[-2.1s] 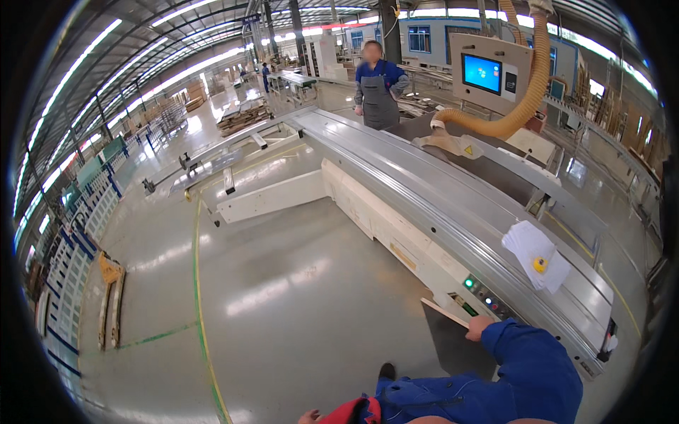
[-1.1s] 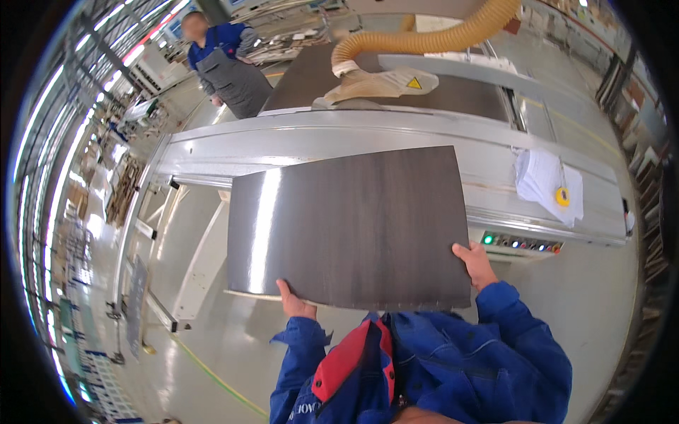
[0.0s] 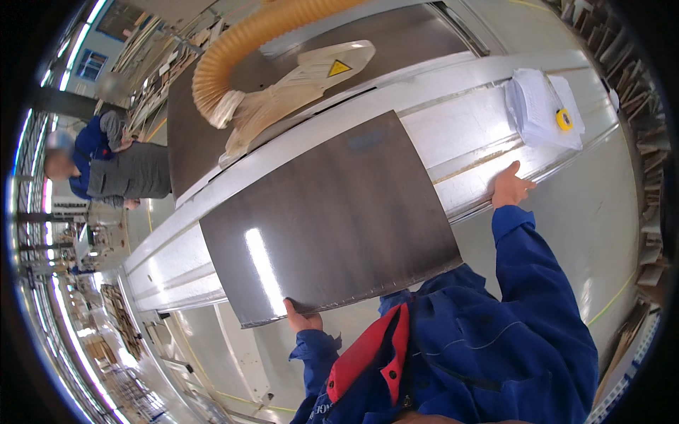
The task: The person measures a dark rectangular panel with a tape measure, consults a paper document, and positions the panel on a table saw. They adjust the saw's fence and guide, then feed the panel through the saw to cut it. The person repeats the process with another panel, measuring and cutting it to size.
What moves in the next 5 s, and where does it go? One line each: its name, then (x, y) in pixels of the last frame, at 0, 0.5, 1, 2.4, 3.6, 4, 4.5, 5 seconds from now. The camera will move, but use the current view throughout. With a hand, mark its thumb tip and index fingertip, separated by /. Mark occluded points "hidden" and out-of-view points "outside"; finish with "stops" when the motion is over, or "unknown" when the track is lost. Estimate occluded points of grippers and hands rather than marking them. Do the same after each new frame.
dark rectangular panel: (331, 220) (329, 213) (323, 215) (278, 114) (227, 121) (221, 127) (210, 143) (204, 147)
aluminium sliding saw table with crosscut fence: (435, 143) (426, 144) (297, 211) (247, 237) (234, 240) (234, 238) (233, 244) (234, 236)
left hand: (283, 301)/(288, 292) (257, 297)/(237, 298) (269, 294)/(240, 292) (298, 196)/(259, 191) (278, 159)/(240, 179) (266, 165)/(231, 184) (248, 178)/(217, 196) (244, 179)/(216, 195)
right hand: (517, 161)/(534, 189) (515, 158)/(535, 185) (510, 147)/(528, 168) (439, 126)/(454, 122) (386, 120)/(396, 96) (373, 125)/(385, 98) (344, 135)/(360, 106) (311, 146)/(326, 114)

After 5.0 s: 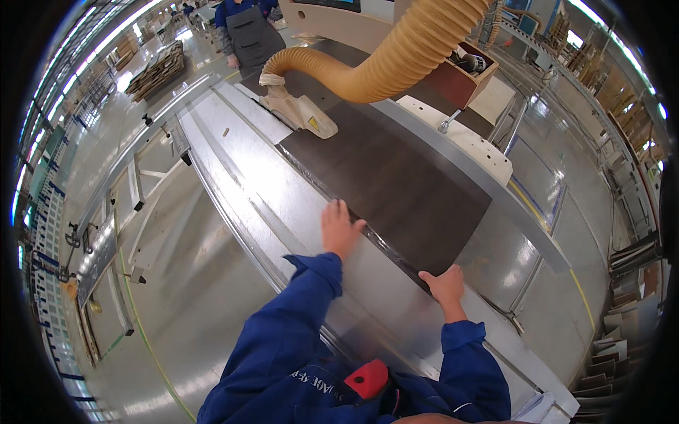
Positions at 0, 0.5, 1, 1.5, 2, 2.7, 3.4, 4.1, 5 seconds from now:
dark rectangular panel: (390, 182) (375, 180) (360, 174) (345, 167) (324, 162) (299, 147) (319, 120) stops
narrow dark offcut strip: hidden hidden hidden hidden hidden hidden (260, 137) (177, 62) (177, 62)
left hand: (369, 224)/(341, 200) (412, 269)/(387, 239) (388, 249)/(362, 220) (362, 229)/(337, 201) (334, 208)/(312, 182) (302, 181)/(285, 161) (287, 165)/(271, 153) (212, 258)/(212, 250) (148, 237)/(147, 239)
right hand: (422, 275)/(450, 271) (403, 257)/(430, 252) (439, 207)/(437, 189) (411, 186)/(412, 170) (383, 168)/(386, 154) (360, 148)/(358, 138) (394, 144)/(395, 142) (243, 201)/(247, 199) (240, 101)/(239, 111)

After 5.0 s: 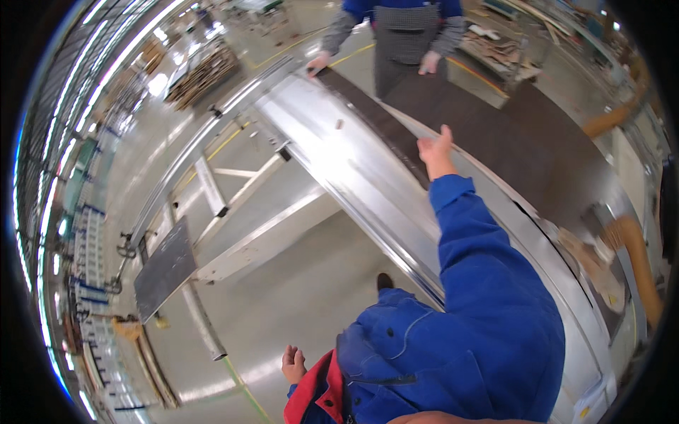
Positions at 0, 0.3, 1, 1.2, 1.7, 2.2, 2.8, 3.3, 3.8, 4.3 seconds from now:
dark rectangular panel: (467, 122) (447, 105) (418, 122) (391, 140) (337, 183) (273, 161) (273, 152) (274, 144) (269, 138) (260, 134)
aluminium sliding saw table with crosscut fence: (424, 217) (424, 217) (424, 217) (424, 217) (424, 217) (424, 217) (437, 190) (433, 190) (441, 186) (391, 121)
left hand: (298, 351)/(289, 345) (297, 321)/(292, 319) (317, 243)/(306, 239) (318, 192)/(302, 197) (267, 237)/(277, 240) (228, 234)/(237, 233) (237, 227)/(217, 213) (255, 200)/(258, 181) (249, 192)/(253, 176) (256, 187)/(249, 169)
right hand: (446, 124)/(431, 134) (433, 100)/(446, 102) (451, 99)/(466, 94) (428, 116)/(442, 106) (336, 157)/(344, 137) (258, 136)/(261, 122) (472, 271)/(464, 292) (472, 284)/(454, 277) (487, 287)/(481, 297) (296, 97)/(299, 88)

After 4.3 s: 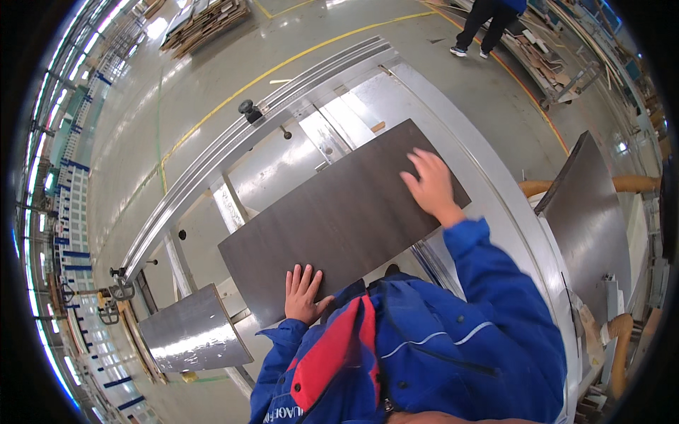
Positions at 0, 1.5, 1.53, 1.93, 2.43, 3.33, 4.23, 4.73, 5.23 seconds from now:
dark rectangular panel: (339, 223) (312, 221) (312, 221) (311, 219) (303, 217) (314, 207) stops
metal flip stop with black knob: (121, 285) (132, 293) (134, 292) (131, 293) (137, 285) (200, 158) (205, 159) stops
small fence clamp with black knob: (250, 111) (250, 111) (250, 111) (250, 111) (250, 111) (250, 111) (256, 113) (261, 111) (325, 66)
left hand: (330, 298)/(319, 272) (126, 280)/(120, 276) (125, 279)/(120, 276) (120, 273)/(121, 280) (125, 288)/(124, 288) (168, 140)/(172, 139) (195, 164)/(197, 165) (195, 164)/(197, 164) (210, 170)/(196, 157)
right hand: (407, 176)/(413, 158) (317, 214)/(319, 181) (316, 214)/(319, 181) (314, 216)/(319, 182) (308, 208)/(311, 176) (294, 91)/(301, 92) (253, 116)/(262, 109) (271, 110)/(267, 112) (329, 64)/(325, 63)

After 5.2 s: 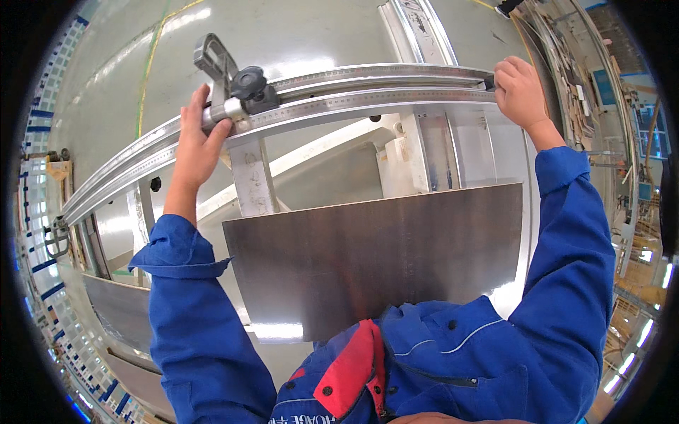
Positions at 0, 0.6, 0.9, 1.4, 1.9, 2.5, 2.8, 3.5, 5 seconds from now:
dark rectangular panel: (377, 260) (377, 260) (377, 260) (377, 260) (377, 260) (377, 260) (377, 260) (417, 259) (417, 358)
aluminium sliding saw table with crosscut fence: (499, 164) (499, 164) (499, 164) (499, 164) (499, 164) (499, 164) (499, 164) (493, 329) (498, 397)
metal flip stop with black knob: (233, 90) (356, 75) (366, 74) (359, 74) (360, 77) (361, 76) (350, 74) (371, 102) (391, 314)
left hand: (229, 119)/(211, 84) (322, 98)/(320, 61) (328, 99)/(320, 76) (321, 99)/(314, 76) (323, 100)/(314, 77) (322, 99)/(314, 77) (324, 100)/(315, 69) (367, 132)/(342, 96) (334, 402)/(313, 392)
right hand: (499, 82)/(497, 78) (389, 78)/(390, 53) (399, 77)/(403, 58) (391, 76)/(395, 60) (392, 76)/(394, 63) (388, 76)/(389, 61) (369, 61)/(381, 53) (407, 289)/(441, 265) (422, 386)/(455, 368)

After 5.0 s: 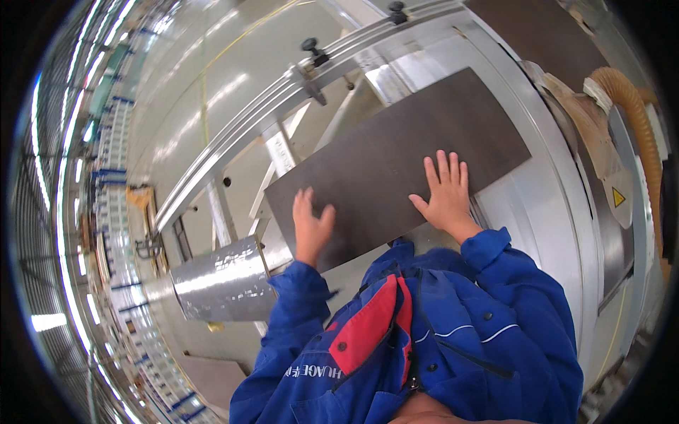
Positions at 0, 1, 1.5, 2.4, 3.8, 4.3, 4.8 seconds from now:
dark rectangular panel: (398, 164) (380, 185) (441, 179) (426, 75) (409, 29) (366, 7) outside
aluminium sliding saw table with crosscut fence: (525, 207) (513, 213) (562, 225) (504, 122) (498, 83) (461, 38) (418, 13)
left hand: (329, 207)/(309, 188) (310, 255)/(301, 251) (335, 270)/(332, 275) (354, 152)/(355, 161) (339, 44)/(318, 27) (316, 20)/(300, 8) (304, 7)/outside
right hand: (415, 196)/(430, 158) (421, 197)/(432, 161) (469, 214)/(486, 177) (450, 95)/(461, 74) (413, 58)/(415, 44) (378, 24)/(381, 14) (352, 4)/outside

